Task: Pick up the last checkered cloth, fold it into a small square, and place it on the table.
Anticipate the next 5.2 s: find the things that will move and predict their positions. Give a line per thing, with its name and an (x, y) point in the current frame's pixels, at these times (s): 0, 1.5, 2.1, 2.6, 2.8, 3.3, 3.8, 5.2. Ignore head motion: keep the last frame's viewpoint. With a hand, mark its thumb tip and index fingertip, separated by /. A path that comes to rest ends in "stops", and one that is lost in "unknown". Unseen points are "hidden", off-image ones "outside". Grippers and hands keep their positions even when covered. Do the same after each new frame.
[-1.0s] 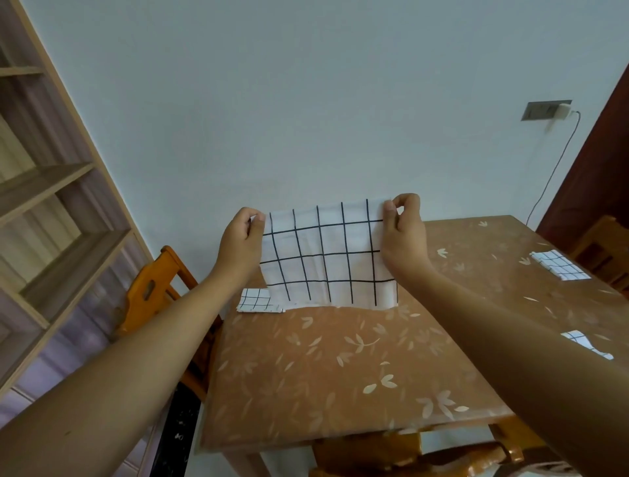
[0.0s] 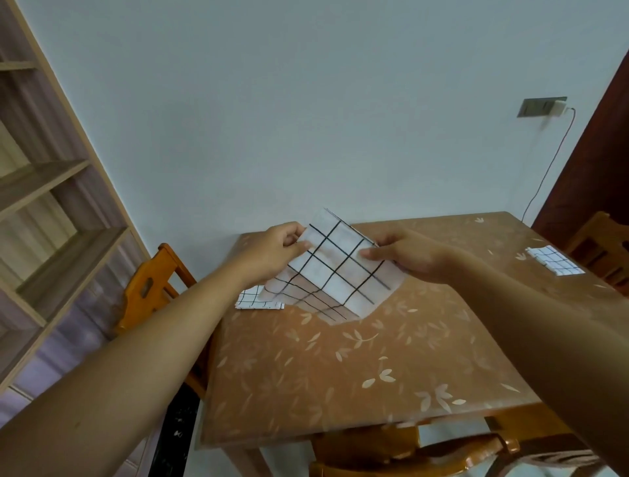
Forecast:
white checkered cloth: (332, 269) (333, 267) (329, 270) (323, 279) (324, 262) (338, 256) (348, 270) (372, 369)
left hand: (315, 240)/(308, 243) (300, 238)/(299, 247) (287, 222)/(287, 235) (299, 222)/(298, 231) (280, 212)/(283, 223) (300, 252)/(308, 234) (314, 278)/(322, 252) (347, 374)/(341, 361)
right hand: (362, 255)/(356, 257) (371, 258)/(366, 252) (362, 243)/(365, 229) (343, 272)/(342, 283) (362, 259)/(356, 266) (387, 244)/(374, 244) (385, 269)/(377, 257) (395, 371)/(391, 354)

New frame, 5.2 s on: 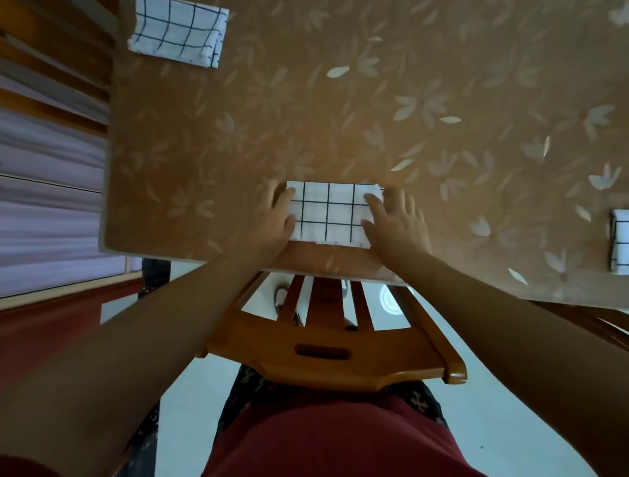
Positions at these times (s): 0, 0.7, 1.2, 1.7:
left hand: (290, 215)/(289, 192) (321, 222)/(314, 187) (320, 223)/(313, 186) (307, 230)/(290, 189)
right hand: (365, 224)/(371, 197) (332, 227)/(341, 187) (332, 227)/(343, 185) (343, 233)/(361, 190)

